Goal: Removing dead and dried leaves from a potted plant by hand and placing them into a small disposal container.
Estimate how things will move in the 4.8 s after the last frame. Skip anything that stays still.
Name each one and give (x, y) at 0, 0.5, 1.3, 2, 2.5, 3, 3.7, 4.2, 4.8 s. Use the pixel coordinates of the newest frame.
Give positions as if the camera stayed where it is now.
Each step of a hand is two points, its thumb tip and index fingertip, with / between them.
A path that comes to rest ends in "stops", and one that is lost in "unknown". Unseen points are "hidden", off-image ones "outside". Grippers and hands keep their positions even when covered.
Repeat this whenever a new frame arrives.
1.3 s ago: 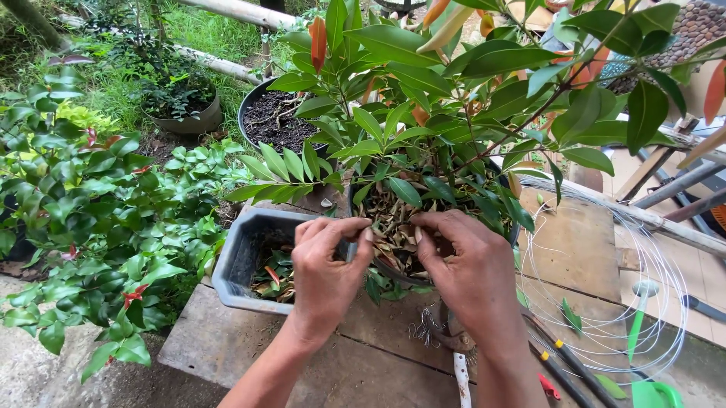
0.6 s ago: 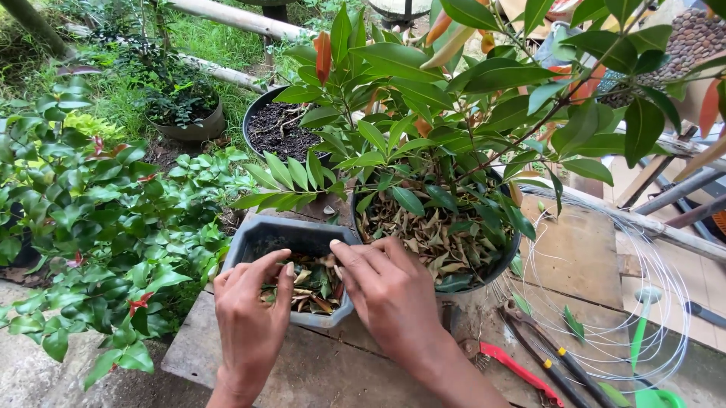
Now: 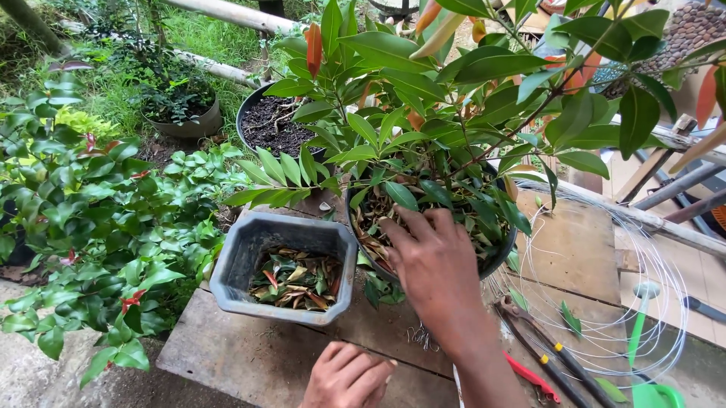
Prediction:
left hand: (384, 371)/(393, 365) (380, 236)/(397, 221) (402, 225)/(407, 224) (404, 233)/(399, 238) (412, 242)/(401, 223) (386, 246)/(395, 245) (395, 254)/(388, 248) (397, 252)/(380, 249) (366, 236)/(382, 229)
right hand: (389, 253)/(385, 220) (416, 225)/(414, 213) (427, 237)/(422, 220) (427, 242)/(422, 226) (426, 245)/(421, 223) (426, 251)/(419, 228) (360, 265)/(359, 262) (548, 336)/(557, 341) (516, 338)/(507, 328)

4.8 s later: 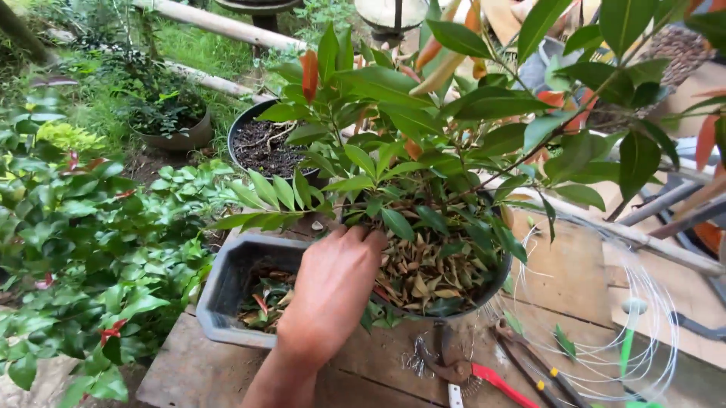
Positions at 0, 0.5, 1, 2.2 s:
left hand: (356, 260)/(373, 253) (352, 262)/(362, 266) (339, 258)/(352, 259) (321, 256)/(319, 256)
right hand: (510, 371)/(501, 359) (386, 260)/(388, 236) (396, 260)/(397, 235) (382, 265)/(385, 239)

